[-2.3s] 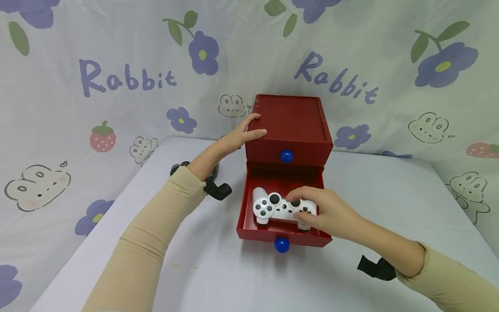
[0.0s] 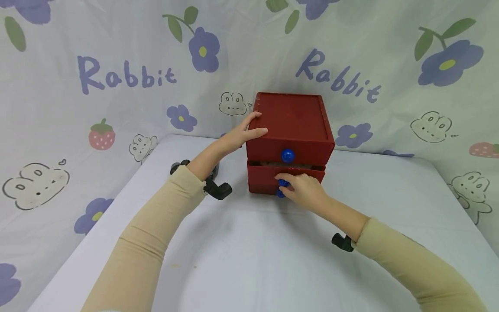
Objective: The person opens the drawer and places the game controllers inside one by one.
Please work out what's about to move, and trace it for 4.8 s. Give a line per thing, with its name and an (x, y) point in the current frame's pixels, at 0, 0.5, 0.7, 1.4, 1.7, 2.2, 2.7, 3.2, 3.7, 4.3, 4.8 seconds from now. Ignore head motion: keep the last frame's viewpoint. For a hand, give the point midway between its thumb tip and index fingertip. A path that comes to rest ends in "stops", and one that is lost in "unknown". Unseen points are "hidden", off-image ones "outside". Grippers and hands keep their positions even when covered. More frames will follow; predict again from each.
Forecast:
left hand: (255, 120) (254, 120) (254, 120) (254, 120) (254, 120) (255, 120) (249, 118) (243, 169) (264, 197) (278, 195) (279, 202)
right hand: (270, 185) (271, 181) (275, 182) (302, 142) (305, 129) (301, 124) (300, 128) unknown

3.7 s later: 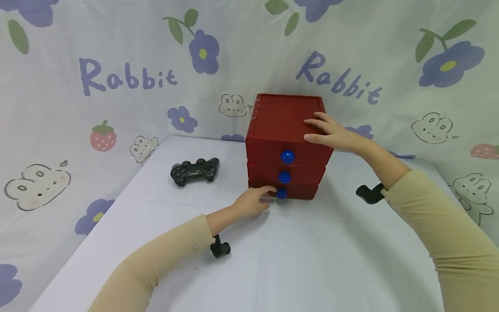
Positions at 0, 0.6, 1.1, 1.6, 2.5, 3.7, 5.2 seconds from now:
red drawer with blue knob: (282, 191) (283, 191) (282, 197) (283, 207) (284, 222) (284, 243) (285, 246)
left hand: (264, 198) (278, 197) (279, 204) (279, 214) (279, 234) (277, 262) (204, 161)

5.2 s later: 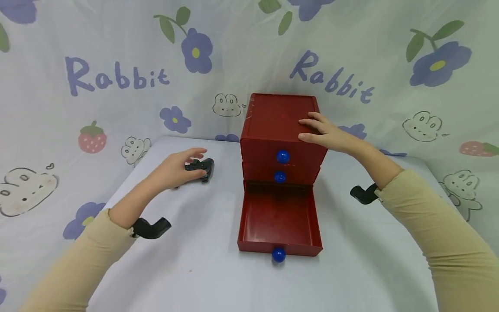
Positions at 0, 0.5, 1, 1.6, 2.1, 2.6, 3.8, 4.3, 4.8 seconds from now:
black game controller: (196, 169) (196, 169) (191, 171) (192, 171) (192, 169) (190, 164) (214, 187) (230, 195) (243, 195)
left hand: (197, 162) (181, 160) (177, 172) (177, 175) (176, 174) (174, 170) (197, 193) (214, 200) (226, 201)

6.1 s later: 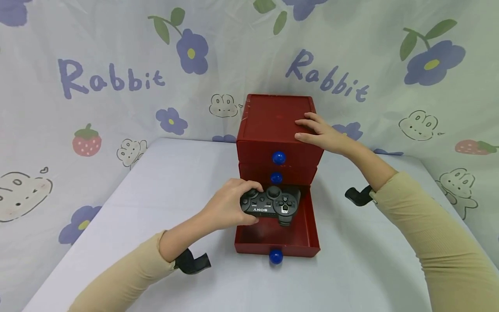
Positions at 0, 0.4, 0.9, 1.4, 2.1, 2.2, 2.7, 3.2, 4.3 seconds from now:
black game controller: (267, 204) (275, 207) (280, 209) (281, 211) (281, 214) (281, 216) (281, 220) stops
left hand: (252, 208) (260, 211) (266, 214) (269, 215) (269, 217) (270, 219) (271, 222) (270, 221) (273, 273)

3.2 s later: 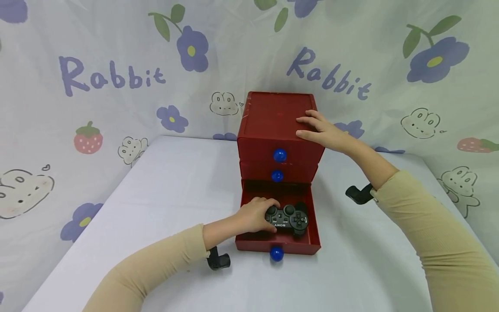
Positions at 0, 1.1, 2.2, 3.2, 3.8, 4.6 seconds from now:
black game controller: (282, 218) (280, 219) (279, 215) (279, 199) (278, 191) hidden
red drawer with blue knob: (278, 246) (278, 246) (277, 242) (276, 221) (276, 208) (276, 192)
left hand: (271, 220) (274, 271) (273, 254) (273, 232) (273, 218) (274, 200)

